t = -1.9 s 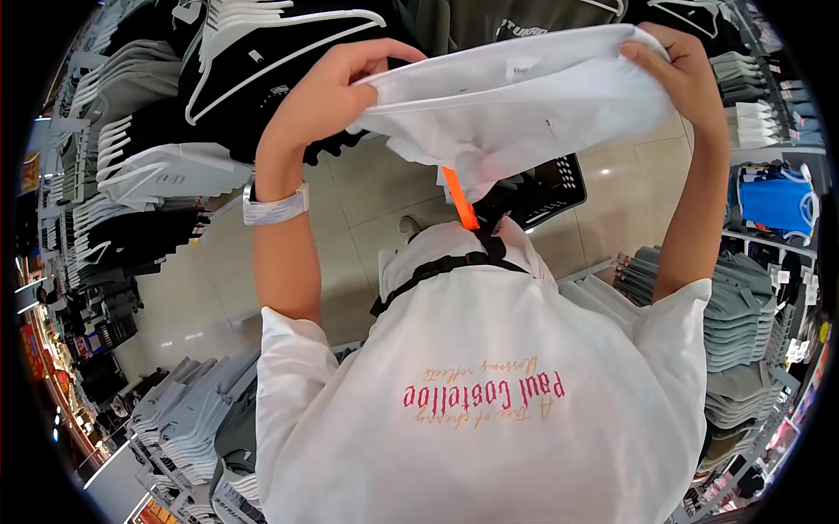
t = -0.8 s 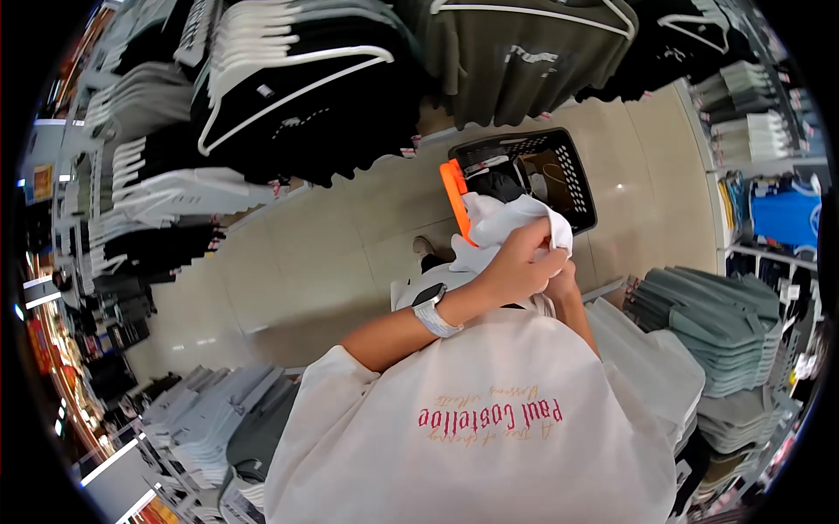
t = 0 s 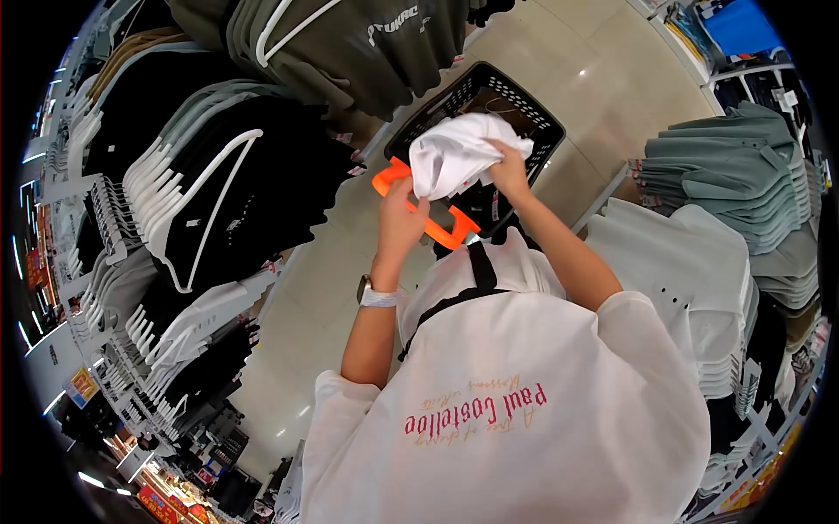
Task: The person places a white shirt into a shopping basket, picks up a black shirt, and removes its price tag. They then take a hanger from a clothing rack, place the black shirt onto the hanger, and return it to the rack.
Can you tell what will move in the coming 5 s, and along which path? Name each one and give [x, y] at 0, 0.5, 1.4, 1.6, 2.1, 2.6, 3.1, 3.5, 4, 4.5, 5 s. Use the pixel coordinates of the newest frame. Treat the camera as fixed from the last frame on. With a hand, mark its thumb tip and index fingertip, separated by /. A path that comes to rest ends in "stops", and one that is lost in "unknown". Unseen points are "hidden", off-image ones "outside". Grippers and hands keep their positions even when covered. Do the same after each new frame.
white shirt: [461, 152] [541, 91] [541, 91] [541, 91] [541, 91] [541, 91] [541, 91] [541, 89] [550, 59] [556, 44] [556, 44]
black shopping basket with orange handle: [478, 151] [478, 144] [523, 99] [543, 83] [577, 48] [575, 39] [555, 64] [562, 64] [563, 26] stops
black shirt with small white lettering: hidden hidden hidden hidden [559, 141] [559, 141] [559, 141] [571, 132] [608, 99] [606, 25] [633, 27]
left hand: [427, 196]/[424, 180] [403, 213]/[412, 202] [447, 149]/[445, 143] [472, 122]/[469, 116] [520, 80]/[520, 76] [526, 84]/[531, 81] [587, 110]/[579, 106] [555, 94]/[556, 95] [601, 59]/[590, 78] [634, 27]/[624, 15] [624, 34]/[617, 18]
right hand: [495, 161]/[483, 138] [421, 241]/[428, 222] [465, 172]/[469, 169] [493, 142]/[494, 142] [542, 99]/[542, 101] [595, 106]/[592, 110] [580, 102]/[582, 114] [585, 112]/[586, 112] [653, 61]/[651, 63] [652, 14]/[630, 9] [679, 13]/outside

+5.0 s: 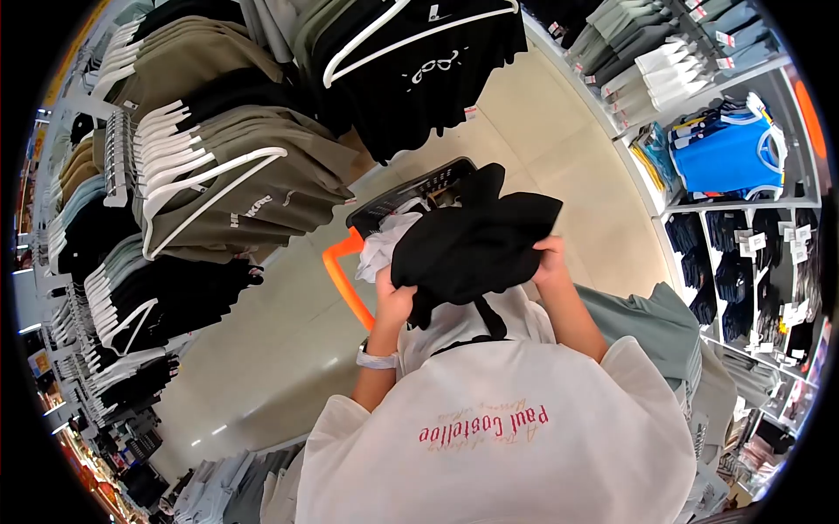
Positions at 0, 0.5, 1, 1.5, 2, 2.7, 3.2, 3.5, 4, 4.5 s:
white shirt: [383, 245] [383, 245] [383, 245] [383, 245] [383, 245] [383, 245] [383, 245] [364, 267] [415, 238] [414, 212]
black shopping basket with orange handle: [413, 207] [413, 207] [413, 207] [413, 207] [413, 207] [434, 239] stops
black shirt with small white lettering: [472, 246] [540, 247] [516, 170] [514, 225] [404, 213] [408, 265] [405, 265] [421, 272] [481, 222] [473, 204]
black shirt with GOOD print: hidden hidden hidden hidden hidden hidden hidden hidden [401, 288] [428, 270]
left hand: [415, 286]/[419, 261] [488, 243]/[492, 242] [409, 235]/[406, 197] [434, 251]/[421, 210] [401, 221]/[375, 202] [433, 282]/[419, 287] [439, 268]/[426, 270] [447, 266]/[438, 270] [443, 305]/[456, 276] [428, 269]/[414, 274]
right hand: [535, 242]/[514, 214] [650, 177]/[645, 202] [683, 115]/[681, 133] [597, 127]/[597, 144] [399, 144]/[389, 150] [486, 253]/[489, 256] [424, 253]/[409, 217] [409, 262]/[384, 249] [504, 195]/[471, 189] [488, 172]/[457, 169]

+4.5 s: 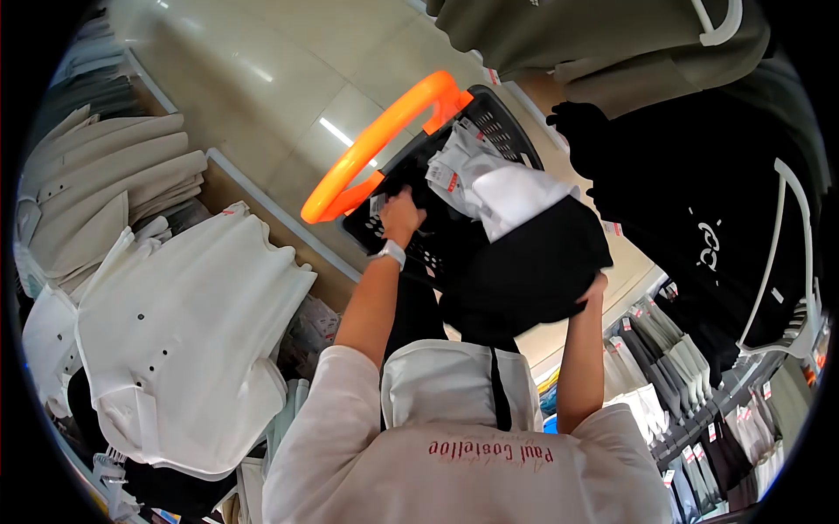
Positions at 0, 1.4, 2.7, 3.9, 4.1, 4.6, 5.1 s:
white shirt: [514, 196] [598, 309] stops
black shirt with small white lettering: [528, 272] hidden hidden hidden hidden [648, 513] hidden
black shirt with GOOD print: [422, 216] [610, 448] [638, 489] [667, 458] [661, 495] [598, 502] [632, 502]
left hand: [421, 212]/[409, 191] [560, 444]/[557, 444] [645, 486]/[633, 488] [631, 466]/[649, 445] [633, 503]/[660, 486] outside [614, 522]/[628, 508]
right hand: [571, 289]/[570, 243] [661, 432]/[652, 406] outside/[613, 506] [719, 469]/[722, 461] [668, 512]/[669, 503] [628, 447]/[613, 435] [611, 504]/[608, 514]

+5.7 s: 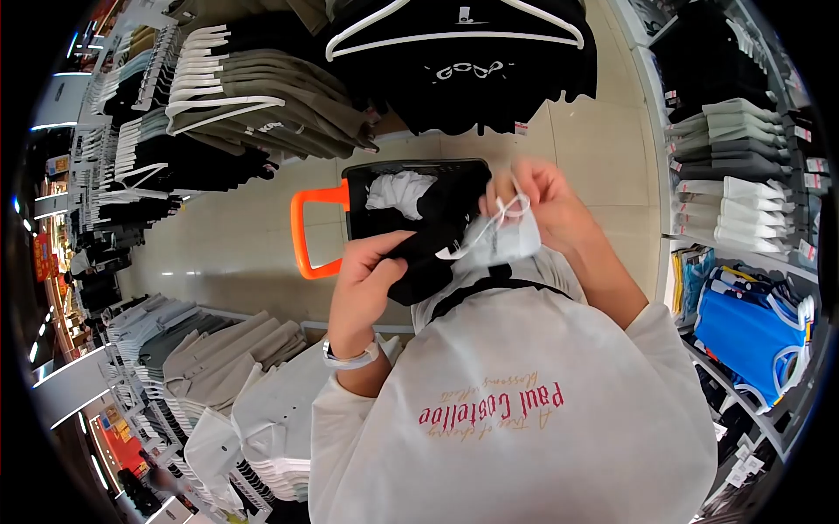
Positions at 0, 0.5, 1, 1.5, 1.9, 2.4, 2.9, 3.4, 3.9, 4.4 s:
black shirt with GOOD print: [435, 240] [440, 242] [444, 248] [452, 245] [441, 244] [449, 234] [467, 209] [483, 201] [438, 201] [407, 222]
white clothes hanger: [459, 14] [459, 14] [459, 14] [459, 14] [459, 14] [459, 14] [459, 14] [459, 14] [446, 1] [443, 3]
left hand: [400, 266]/[424, 237] [402, 260]/[421, 227] [417, 270]/[439, 234] [417, 282]/[447, 253] [384, 270]/[413, 246] [392, 272]/[423, 249] [375, 254]/[375, 239] [376, 224]/[366, 216] [406, 215]/[395, 218] [344, 224]/[339, 208]
right hand: [509, 216]/[537, 200] [514, 186]/[526, 171] [485, 190]/[479, 183] [497, 200]/[475, 174] [504, 213]/[518, 191] [522, 190]/[531, 183] [554, 157]/[569, 152] [596, 175]/[604, 168] outside [459, 1]/outside

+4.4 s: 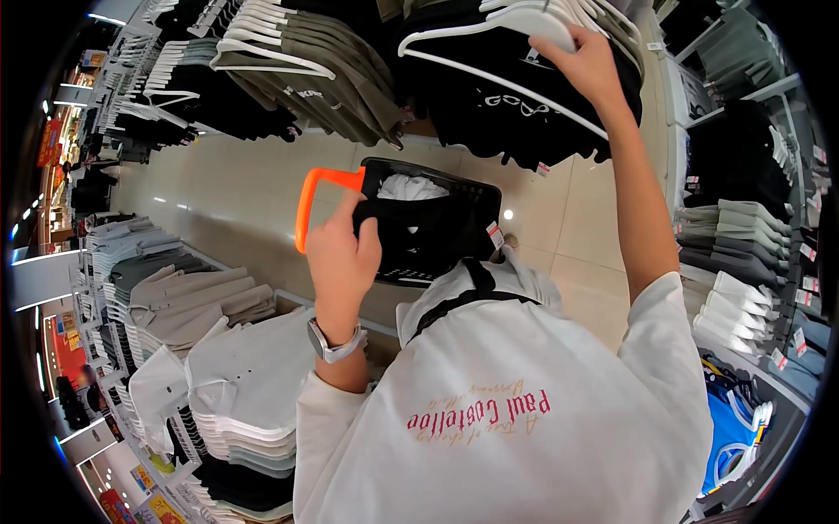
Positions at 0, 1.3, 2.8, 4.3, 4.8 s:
black shirt with GOOD print: [426, 233] [436, 237] [413, 241] [441, 260] [484, 207]
white clothes hanger: [522, 39] [545, 199] [455, 161] [389, 251] [514, 137]
left hand: [367, 217]/[366, 200] [392, 212]/[390, 198] [391, 200]/[388, 186] [360, 259]/[336, 248] [412, 132]/[411, 130]
right hand: [538, 45]/[548, 35] [589, 204]/[594, 201] [485, 249]/[491, 243] [556, 255]/[555, 213] [591, 197]/[603, 186]

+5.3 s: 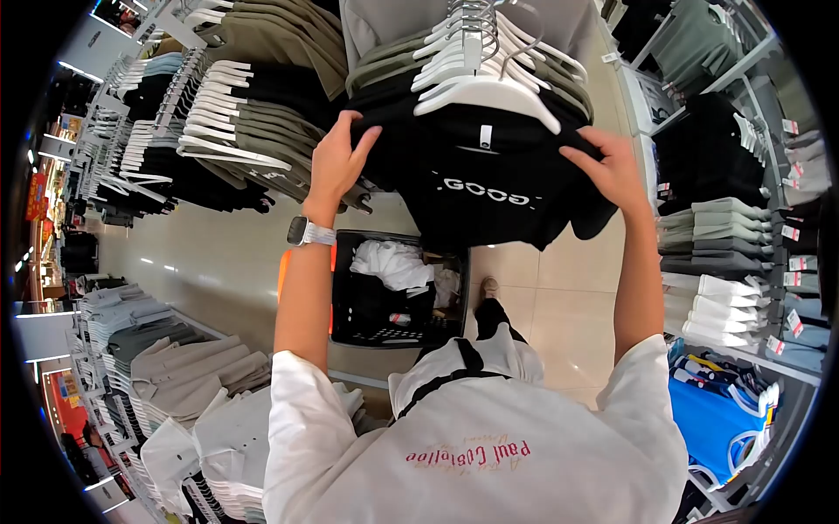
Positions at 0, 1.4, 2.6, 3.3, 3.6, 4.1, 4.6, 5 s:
black shopping basket with orange handle: [399, 290] [394, 289] [444, 299] [527, 307] [556, 301] [591, 279] [614, 237] [623, 201]
black shirt with GOOD print: [482, 183] [457, 169] [464, 162] stops
white clothes hanger: [488, 100] [468, 98] stops
left hand: [374, 127]/[357, 118] [286, 258]/[267, 252] [360, 306]/[351, 315] [465, 312]/[453, 287] [509, 312]/[504, 305] [572, 302]/[563, 302] [620, 275]/[612, 278] [645, 233]/[637, 237]
right hand: [567, 153]/[573, 141] [569, 241]/[563, 245] [344, 354]/[357, 335] [442, 353]/[443, 343] [491, 365]/[490, 354] [571, 351]/[571, 341] [632, 311]/[631, 306] [659, 264]/[658, 261]

